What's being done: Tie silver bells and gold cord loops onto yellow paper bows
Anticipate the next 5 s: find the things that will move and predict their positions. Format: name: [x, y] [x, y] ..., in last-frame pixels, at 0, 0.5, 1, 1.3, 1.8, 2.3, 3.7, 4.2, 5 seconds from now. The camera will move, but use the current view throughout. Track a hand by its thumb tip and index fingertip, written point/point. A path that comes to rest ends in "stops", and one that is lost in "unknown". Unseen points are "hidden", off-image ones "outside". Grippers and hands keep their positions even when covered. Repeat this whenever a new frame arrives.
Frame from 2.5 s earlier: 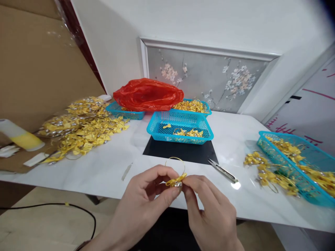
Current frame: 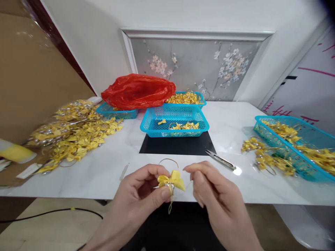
yellow bow with silver bell and gold loop: [171, 182] [171, 181] [172, 181] [172, 181] [173, 181] [174, 184] [177, 187] [178, 189] [175, 194]
sewing needle with yellow thread: [188, 185] [178, 188] [179, 184] [179, 183] [178, 182] [178, 187] [178, 192] hidden hidden
left hand: [173, 188]/[169, 179] [171, 188]/[167, 179] [172, 187]/[168, 180] [174, 188]/[170, 183] [170, 185]/[170, 185] [166, 184]/[173, 185] [168, 192]/[178, 193] [166, 196]/[175, 197] [174, 194]/[175, 194]
right hand: [196, 176]/[186, 176] [199, 187]/[182, 193] [196, 182]/[183, 185] [198, 182]/[184, 184] [194, 186]/[182, 185] [190, 190]/[182, 194] [188, 194]/[180, 197] [182, 193]/[185, 202] [174, 202]/[178, 195]

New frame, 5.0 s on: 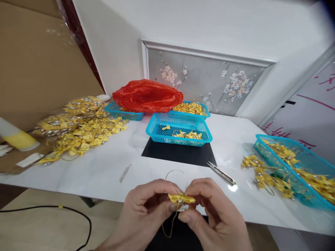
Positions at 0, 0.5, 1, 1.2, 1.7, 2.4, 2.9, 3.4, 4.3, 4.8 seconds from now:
yellow bow with silver bell and gold loop: [182, 200] [185, 210] [190, 221] [191, 217] [186, 213] [183, 205] [181, 200] [181, 199] [176, 196] [175, 196]
left hand: [180, 200]/[182, 200] [186, 210]/[185, 207] [190, 221]/[192, 221] [193, 221]/[194, 221] [188, 213]/[187, 210] [184, 201]/[186, 193] [179, 196]/[177, 191] [177, 194]/[177, 185] [183, 199]/[181, 185] [185, 205]/[179, 181]
right hand: [180, 208]/[185, 201] [189, 191]/[186, 197] [188, 200]/[194, 208] [195, 182]/[199, 190] [188, 195]/[190, 203] [227, 163]/[231, 168] [252, 162]/[252, 168] [257, 166]/[256, 172] [183, 188]/[185, 201] [182, 181]/[185, 201]

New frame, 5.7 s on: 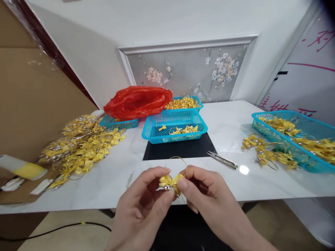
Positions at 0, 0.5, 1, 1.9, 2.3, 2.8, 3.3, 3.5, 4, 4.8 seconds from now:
yellow bow with silver bell and gold loop: [171, 184] [175, 187] [172, 189] [172, 196] [167, 196] [171, 184] [172, 182] [175, 185] [172, 178] [169, 181]
left hand: [170, 188]/[168, 174] [164, 178]/[168, 173] [179, 199]/[166, 172] [167, 197]/[169, 195] [164, 199]/[165, 187] [158, 178]/[170, 170] [165, 181]/[165, 171] [162, 185]/[168, 187] [164, 183]/[172, 186] [164, 182]/[175, 198]
right hand: [176, 178]/[178, 194] [183, 181]/[185, 197] [180, 183]/[183, 200] [177, 186]/[181, 202] [176, 180]/[171, 170] [178, 169]/[174, 180] [179, 165]/[173, 176] [181, 164]/[172, 172] [179, 175]/[176, 171] [172, 202]/[160, 210]

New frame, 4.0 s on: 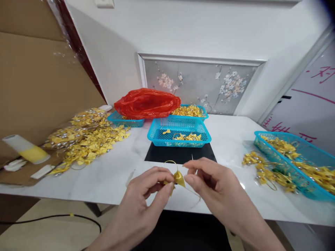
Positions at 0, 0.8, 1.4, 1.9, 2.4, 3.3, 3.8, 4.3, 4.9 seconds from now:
yellow bow with silver bell and gold loop: [177, 180] [174, 182] [169, 181] [171, 179] [172, 181] [172, 183] [172, 179] [174, 180] [174, 181]
sewing needle with yellow thread: [193, 158] hidden hidden hidden hidden hidden hidden [185, 180] [224, 167]
left hand: [169, 183]/[177, 188] [170, 182]/[178, 199] [171, 185]/[172, 194] [168, 184]/[170, 191] [168, 183]/[172, 189] [168, 185]/[176, 193] [167, 191]/[178, 199] [169, 183]/[173, 193] [168, 181]/[167, 191]
right hand: [185, 177]/[181, 173] [175, 203]/[164, 209] [181, 205]/[170, 203] [184, 184]/[172, 182] [183, 184]/[173, 184] [178, 185]/[169, 184] [178, 182]/[172, 186] [189, 180]/[185, 186] [226, 159]/[228, 160]

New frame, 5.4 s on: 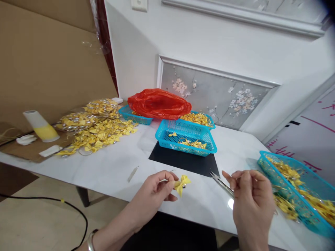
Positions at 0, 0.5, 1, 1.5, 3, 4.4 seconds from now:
yellow bow with silver bell and gold loop: [182, 184] [177, 190] [176, 184] [185, 203] [187, 186] [182, 181]
left hand: [177, 179]/[173, 190] [171, 187]/[171, 197] [171, 176]/[168, 188] [180, 197]/[174, 204] [192, 192]/[187, 188] [182, 180]/[178, 183]
right hand: [245, 172]/[242, 176] [279, 170]/[295, 168] [250, 182]/[246, 177] [258, 179]/[251, 173] [194, 188]/[191, 200] [217, 199]/[216, 219]

